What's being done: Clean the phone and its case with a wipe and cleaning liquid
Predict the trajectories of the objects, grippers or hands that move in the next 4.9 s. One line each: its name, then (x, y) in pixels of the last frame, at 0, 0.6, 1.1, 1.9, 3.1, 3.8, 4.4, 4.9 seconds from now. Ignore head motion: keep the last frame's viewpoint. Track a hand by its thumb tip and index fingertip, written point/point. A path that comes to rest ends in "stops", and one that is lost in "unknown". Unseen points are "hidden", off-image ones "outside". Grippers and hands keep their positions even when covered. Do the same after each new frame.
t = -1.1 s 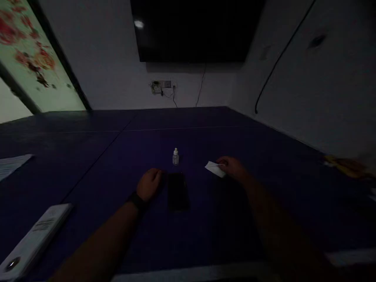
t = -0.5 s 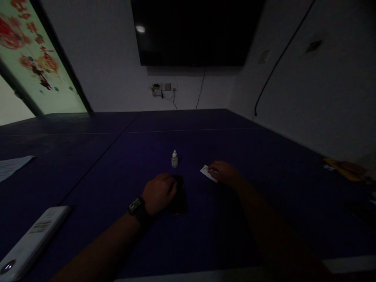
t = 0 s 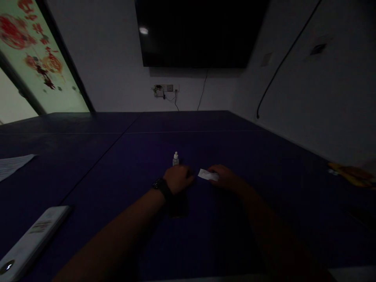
white folded wipe: (207, 175) (203, 174) (203, 175) (201, 175) (190, 170) stops
left hand: (194, 177)/(191, 176) (194, 173)/(194, 172) (195, 173)/(195, 173) (192, 173)/(195, 172) (155, 169)/(158, 168) (160, 172)/(159, 164) (160, 176)/(160, 167) (161, 176)/(160, 168)
right hand: (210, 181)/(206, 173) (208, 179)/(205, 175) (206, 180)/(202, 176) (207, 176)/(202, 171) (192, 171)/(189, 164) (205, 187)/(202, 174) (203, 170)/(204, 163) (204, 171)/(204, 164)

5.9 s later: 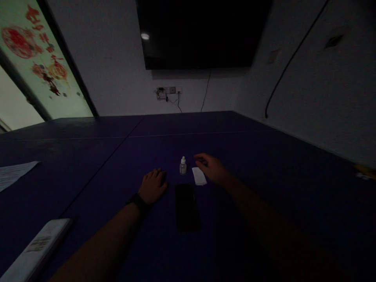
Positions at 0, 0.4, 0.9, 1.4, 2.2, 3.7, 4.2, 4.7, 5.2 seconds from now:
blue smartphone: (187, 207) (187, 207) (187, 207) (187, 207) (187, 211) (179, 194) (179, 194) (181, 194) (185, 199)
left hand: (166, 182)/(166, 174) (166, 182)/(166, 174) (166, 182)/(166, 174) (166, 182)/(166, 174) (166, 182)/(167, 174) (169, 178)/(188, 182) (168, 179)/(188, 182) (169, 180)/(185, 180) (180, 192)/(184, 185)
right hand: (196, 162)/(193, 158) (191, 158)/(187, 157) (195, 169)/(194, 168) (195, 167)/(194, 167) (169, 201)/(181, 193) (187, 179)/(174, 193) (186, 180)/(171, 190) (193, 178)/(180, 179) (195, 188)/(183, 187)

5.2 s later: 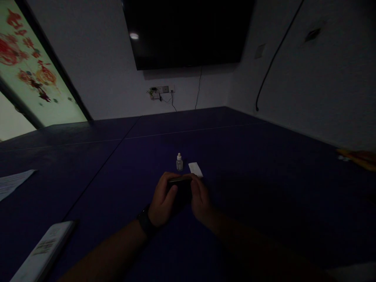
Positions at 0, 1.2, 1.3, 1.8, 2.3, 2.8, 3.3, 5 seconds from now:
blue smartphone: (182, 190) (186, 202) (187, 205) (185, 198) (184, 196) (190, 191) (186, 193) (192, 185)
phone case with tan rim: (181, 186) (184, 201) (185, 203) (184, 196) (183, 196) (188, 191) (182, 191) (175, 185)
left hand: (177, 185)/(180, 179) (183, 199)/(181, 206) (184, 201)/(182, 207) (182, 193)/(180, 201) (183, 189)/(176, 198) (189, 182)/(182, 192) (182, 174)/(178, 183) (182, 188)/(181, 178)
right hand: (191, 181)/(180, 181) (191, 198)/(184, 205) (193, 200)/(186, 207) (192, 190)/(185, 195) (190, 186)/(186, 195) (193, 178)/(190, 182) (173, 202)/(185, 177) (179, 192)/(192, 170)

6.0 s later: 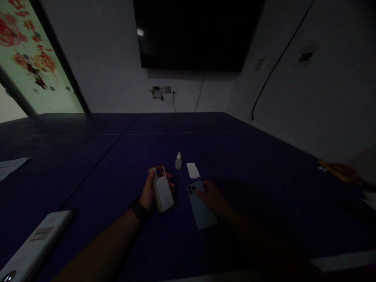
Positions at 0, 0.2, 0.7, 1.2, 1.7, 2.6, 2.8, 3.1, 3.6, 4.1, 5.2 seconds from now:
white folded wipe: (193, 170) (193, 170) (193, 170) (193, 170) (193, 170) (193, 170) (193, 170) (195, 169) (193, 168) (196, 163) (196, 163)
phone case with tan rim: (162, 189) (162, 190) (165, 193) (165, 191) (171, 200) (172, 204) stops
left hand: (154, 169)/(167, 174) (154, 169)/(166, 172) (155, 169)/(171, 173) (156, 168)/(172, 174) (169, 177)/(172, 177) (164, 178)/(165, 180) (164, 177)/(165, 181) (163, 176)/(165, 180) (165, 176)/(168, 178) (165, 177)/(168, 179) (181, 155)/(180, 157)
right hand: (196, 191)/(197, 187) (197, 192)/(201, 191) (194, 181)/(199, 180) (176, 164)/(177, 158) (192, 155)/(191, 155) (199, 165)/(197, 166) (198, 163)/(194, 161) (192, 163)/(190, 163) (189, 162)/(190, 162) (198, 162)/(195, 159) (196, 162)/(195, 159)

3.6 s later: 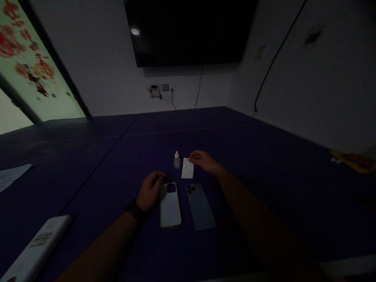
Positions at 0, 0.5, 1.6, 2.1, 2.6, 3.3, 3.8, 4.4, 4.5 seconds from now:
white dropper cap: (177, 155) (177, 155) (176, 154) (178, 140) (189, 143) (189, 148) (189, 147) (172, 141) (172, 143)
left hand: (162, 177)/(166, 178) (162, 177)/(167, 179) (179, 154)/(178, 156) (181, 139)/(179, 141) (192, 140)/(191, 145) (192, 144)/(190, 149) (192, 145)/(190, 149) (174, 137)/(173, 141) (174, 140)/(173, 144)
right hand: (187, 160)/(189, 160) (197, 160)/(195, 157) (195, 160)/(194, 157) (195, 156)/(192, 156) (195, 154)/(191, 155) (194, 154)/(191, 156) (194, 154)/(191, 156) (194, 159)/(192, 157) (195, 160)/(192, 157)

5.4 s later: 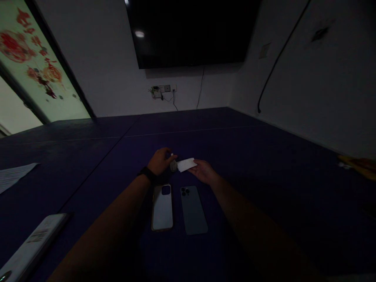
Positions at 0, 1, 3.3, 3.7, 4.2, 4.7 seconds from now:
white folded wipe: (186, 164) (188, 163) (181, 177) (160, 189) (166, 182) (161, 191)
phone case with tan rim: (162, 208) (159, 214) (167, 211) stops
left hand: (175, 155)/(173, 153) (173, 200)/(165, 188) (160, 185)/(177, 188) (161, 185)/(174, 189) (161, 185)/(177, 184) (160, 187)/(173, 183)
right hand: (192, 162)/(191, 159) (194, 162)/(193, 158) (187, 180)/(182, 174) (168, 209)/(153, 206) (170, 199)/(157, 197) (166, 208)/(154, 208)

